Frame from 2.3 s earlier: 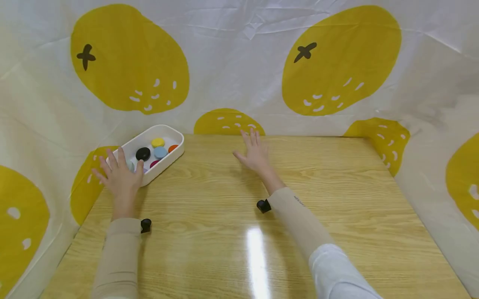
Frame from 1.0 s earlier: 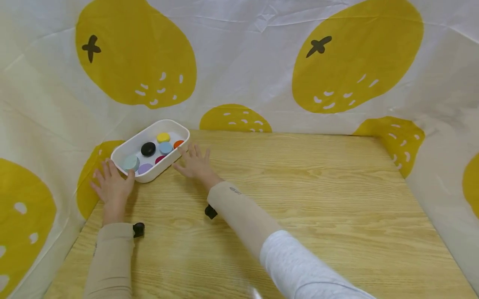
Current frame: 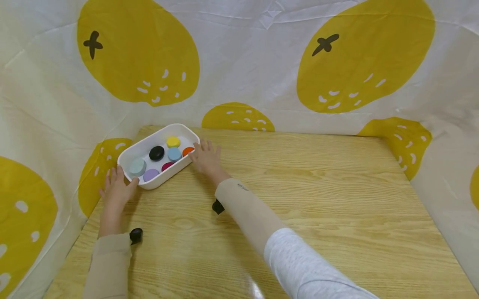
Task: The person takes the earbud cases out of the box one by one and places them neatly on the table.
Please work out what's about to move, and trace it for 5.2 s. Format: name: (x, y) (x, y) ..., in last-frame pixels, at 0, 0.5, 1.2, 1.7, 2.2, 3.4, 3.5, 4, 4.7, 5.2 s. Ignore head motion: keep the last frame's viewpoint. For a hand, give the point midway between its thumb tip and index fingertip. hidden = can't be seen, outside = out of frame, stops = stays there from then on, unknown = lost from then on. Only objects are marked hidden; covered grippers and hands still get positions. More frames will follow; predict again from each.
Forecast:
white plastic tray: (159, 156) (165, 161) (170, 164) (175, 167) (176, 168) (203, 179) (207, 181) (228, 192) (236, 201) (237, 201)
light blue earbud case: (174, 154) (180, 160) (185, 164) (189, 169) (190, 169) (214, 184) (219, 187) (238, 199) (247, 207) (246, 209)
yellow earbud case: (173, 142) (181, 147) (188, 151) (194, 155) (194, 155) (224, 169) (229, 172) (250, 184) (258, 192) (259, 192)
orange earbud case: (188, 151) (194, 159) (198, 165) (203, 170) (204, 171) (228, 191) (233, 195) (253, 210) (261, 219) (262, 220)
black oval earbud case: (156, 153) (163, 157) (169, 159) (174, 162) (174, 162) (202, 171) (207, 173) (226, 184) (235, 191) (235, 191)
magenta earbud case: (167, 166) (171, 173) (175, 177) (178, 181) (179, 181) (200, 195) (203, 197) (222, 210) (231, 219) (230, 219)
lavender earbud case: (150, 175) (154, 179) (156, 182) (160, 185) (161, 186) (182, 193) (185, 195) (204, 203) (212, 212) (212, 212)
left hand: (123, 172) (126, 175) (130, 175) (134, 177) (133, 176) (159, 177) (165, 178) (185, 186) (193, 194) unknown
right hand: (189, 148) (198, 144) (202, 149) (207, 155) (209, 149) (240, 171) (246, 174) (268, 190) (279, 199) (274, 197)

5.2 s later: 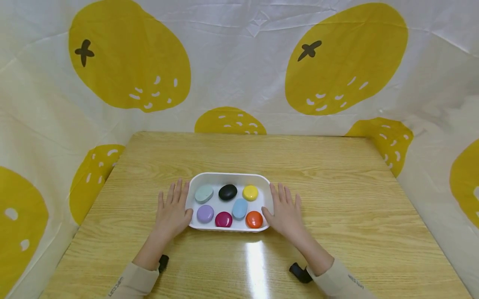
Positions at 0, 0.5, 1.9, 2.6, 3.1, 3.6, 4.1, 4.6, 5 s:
light blue earbud case: (239, 208) (239, 208) (250, 195) (283, 185) stops
right hand: (266, 197) (233, 207) (244, 198) (277, 188) (279, 194) (273, 182) (245, 190) (241, 197) (245, 200)

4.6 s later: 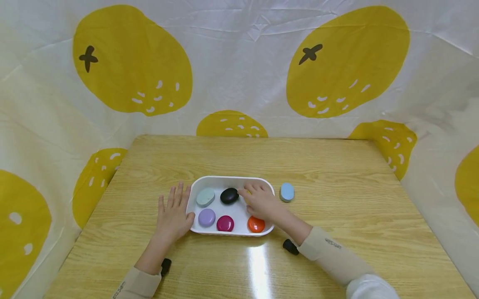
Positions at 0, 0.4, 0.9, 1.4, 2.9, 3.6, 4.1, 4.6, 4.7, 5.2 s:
yellow earbud case: (249, 194) (249, 196) (248, 199) (277, 178) (304, 191) stops
orange earbud case: (256, 224) (256, 224) (256, 224) (256, 224) (256, 224) (256, 224) (256, 224) (254, 221) (254, 220) (253, 208)
right hand: (242, 200) (247, 203) (247, 201) (272, 181) (300, 191) (257, 211) (251, 226) (251, 227) (251, 226) (251, 213)

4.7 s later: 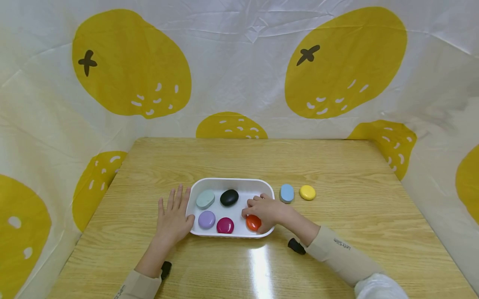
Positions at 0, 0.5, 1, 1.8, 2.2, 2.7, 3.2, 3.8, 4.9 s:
orange earbud case: (254, 222) (252, 210) (293, 190) (329, 194) stops
black oval earbud case: (229, 198) (229, 198) (229, 198) (229, 198) (229, 198) (229, 198) (229, 198) (226, 199) (264, 184)
right hand: (250, 228) (250, 214) (290, 192) (328, 193) (327, 193) (296, 173) (238, 189) (223, 203) (262, 189)

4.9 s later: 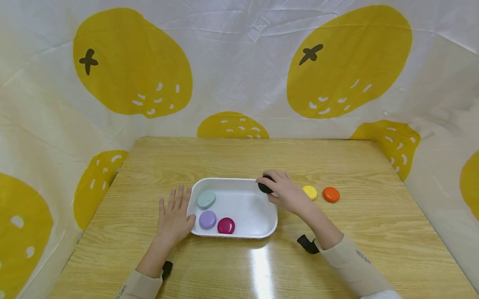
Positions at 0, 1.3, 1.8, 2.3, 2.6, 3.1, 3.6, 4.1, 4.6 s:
black oval earbud case: (266, 184) (349, 194) stops
magenta earbud case: (226, 226) (226, 226) (226, 226) (226, 226) (226, 226) (226, 226) (226, 229) (234, 210) (274, 194)
right hand: (263, 189) (348, 196) (346, 193) (288, 179) (244, 200) (222, 231) (219, 234) (230, 215) (270, 198)

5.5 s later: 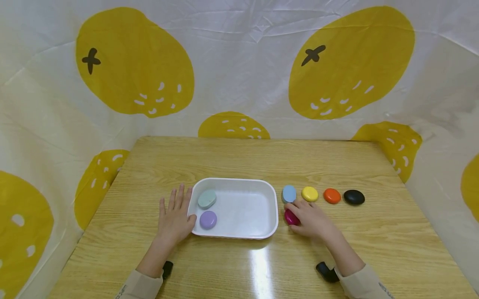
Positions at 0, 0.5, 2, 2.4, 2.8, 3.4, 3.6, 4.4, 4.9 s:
lavender earbud case: (208, 219) (208, 219) (208, 219) (207, 222) (208, 222) (224, 206) (239, 199) (308, 197) (316, 213)
right hand: (287, 219) (286, 219) (209, 222) (205, 225) (204, 226) (219, 211) (233, 204) (304, 200) (313, 214)

